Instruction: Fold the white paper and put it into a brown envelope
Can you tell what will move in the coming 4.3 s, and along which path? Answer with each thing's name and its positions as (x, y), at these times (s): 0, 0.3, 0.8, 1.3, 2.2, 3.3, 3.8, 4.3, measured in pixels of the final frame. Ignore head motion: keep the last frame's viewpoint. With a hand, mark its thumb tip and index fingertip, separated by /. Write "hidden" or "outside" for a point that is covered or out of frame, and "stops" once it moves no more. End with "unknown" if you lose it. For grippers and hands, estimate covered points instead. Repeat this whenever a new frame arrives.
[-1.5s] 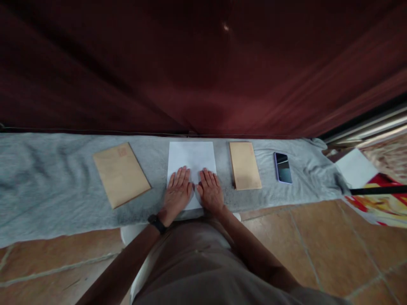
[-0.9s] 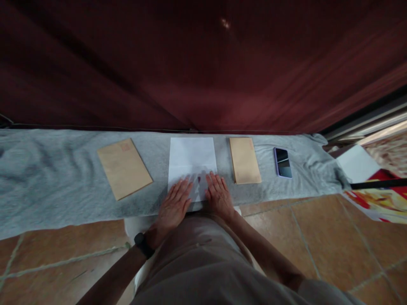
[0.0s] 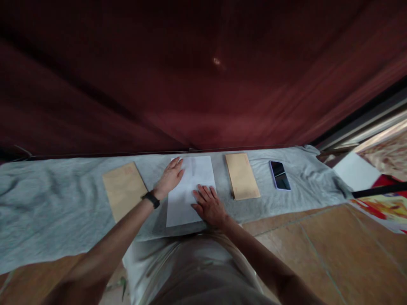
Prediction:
left hand: (183, 170)/(184, 161) (187, 165)/(187, 156) (178, 225)/(187, 212) (175, 220)/(186, 213) (171, 206)/(172, 206) (174, 192)/(172, 198) (174, 193)/(172, 198) (197, 187)/(195, 176)
right hand: (194, 206)/(194, 192) (194, 206)/(193, 192) (195, 206)/(193, 192) (205, 205)/(199, 196) (217, 202)/(213, 200) (217, 189)/(216, 182) (193, 195)/(194, 183) (197, 194)/(195, 183)

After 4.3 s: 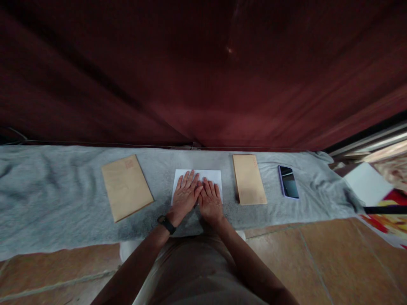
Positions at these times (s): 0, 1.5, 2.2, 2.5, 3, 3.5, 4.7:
left hand: (200, 188)/(199, 175) (195, 188)/(189, 174) (192, 188)/(187, 174) (197, 203)/(199, 188) (186, 204)/(200, 195) (180, 195)/(187, 194) (180, 191)/(175, 178)
right hand: (201, 195)/(199, 183) (209, 186)/(216, 174) (208, 191)/(213, 177) (210, 191)/(216, 178) (201, 210)/(201, 194) (215, 198)/(209, 188) (195, 195)/(195, 183)

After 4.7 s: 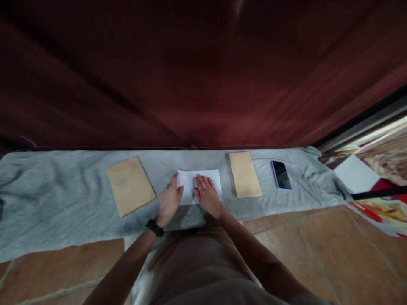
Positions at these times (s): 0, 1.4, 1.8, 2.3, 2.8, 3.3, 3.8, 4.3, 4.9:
left hand: (181, 187)/(176, 176) (199, 186)/(198, 174) (195, 188)/(190, 175) (193, 188)/(192, 174) (193, 188)/(194, 175) (197, 184)/(201, 174) (198, 191)/(204, 181) (198, 184)/(203, 176) (194, 203)/(203, 193)
right hand: (194, 191)/(194, 180) (204, 184)/(205, 174) (205, 183)/(209, 173) (196, 182)/(197, 171) (199, 186)/(200, 176) (202, 200)/(197, 191) (202, 207)/(196, 197) (202, 210)/(196, 202) (202, 211)/(196, 204)

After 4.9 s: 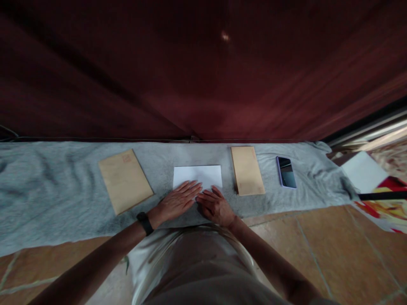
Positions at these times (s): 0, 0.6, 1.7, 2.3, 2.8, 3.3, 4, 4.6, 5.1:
white paper sheet: (198, 182) (198, 182) (198, 182) (198, 182) (198, 182) (198, 183) (200, 158) (200, 188) (200, 187)
left hand: (194, 200)/(203, 190) (200, 183)/(204, 172) (195, 174)/(197, 162) (184, 177)/(180, 162) (187, 193)/(184, 177) (184, 175)/(187, 164) (178, 164)/(182, 163) (178, 209)/(186, 206) (197, 198)/(201, 186)
right hand: (202, 209)/(196, 202) (206, 203)/(200, 194) (196, 188)/(197, 175) (211, 186)/(218, 172) (211, 187)/(218, 173) (210, 171)/(207, 164) (223, 158)/(217, 157) (217, 210)/(211, 207) (201, 198)/(199, 185)

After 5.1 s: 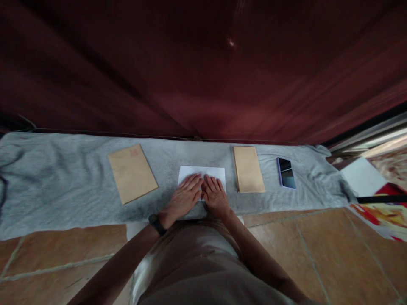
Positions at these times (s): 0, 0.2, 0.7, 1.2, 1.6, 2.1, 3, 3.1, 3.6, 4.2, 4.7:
left hand: (199, 192)/(203, 181) (206, 188)/(206, 175) (195, 184)/(196, 172) (195, 184)/(196, 172) (196, 183)/(200, 172) (205, 175)/(207, 164) (199, 210)/(205, 197) (198, 211)/(205, 198) (190, 207)/(193, 192) (188, 189)/(180, 180) (184, 188)/(181, 177)
right hand: (203, 193)/(201, 181) (207, 191)/(205, 179) (205, 184)/(205, 172) (207, 178)/(209, 167) (203, 198)/(199, 186) (204, 207)/(198, 199) (214, 186)/(207, 179) (213, 177)/(210, 169) (214, 170)/(211, 172) (215, 178)/(214, 182) (211, 183)/(205, 175)

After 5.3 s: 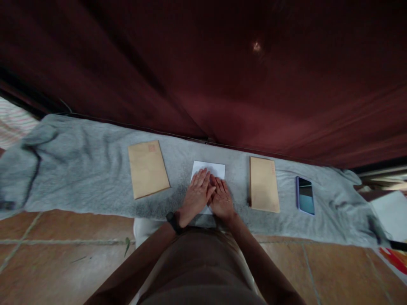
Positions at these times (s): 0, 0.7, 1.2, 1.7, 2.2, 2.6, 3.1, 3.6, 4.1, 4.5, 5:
white paper sheet: (207, 186) (207, 186) (207, 186) (207, 186) (207, 186) (207, 186) (207, 186) (207, 186) (207, 186) (208, 183) (208, 176)
left hand: (211, 187)/(209, 173) (205, 194)/(205, 180) (197, 212)/(204, 198) (193, 210)/(203, 199) (190, 210)/(200, 202) (193, 211)/(202, 203) (208, 201)/(211, 187) (216, 189)/(221, 178) (216, 189)/(221, 178) (196, 207)/(204, 196) (193, 180)/(193, 183)
right hand: (207, 195)/(206, 181) (206, 195)/(205, 181) (214, 219)/(212, 199) (215, 219)/(212, 201) (222, 215)/(213, 202) (220, 214)/(212, 201) (220, 215)/(211, 201) (218, 216)/(211, 205) (218, 215)/(211, 203) (222, 203)/(216, 199) (223, 182)/(222, 178)

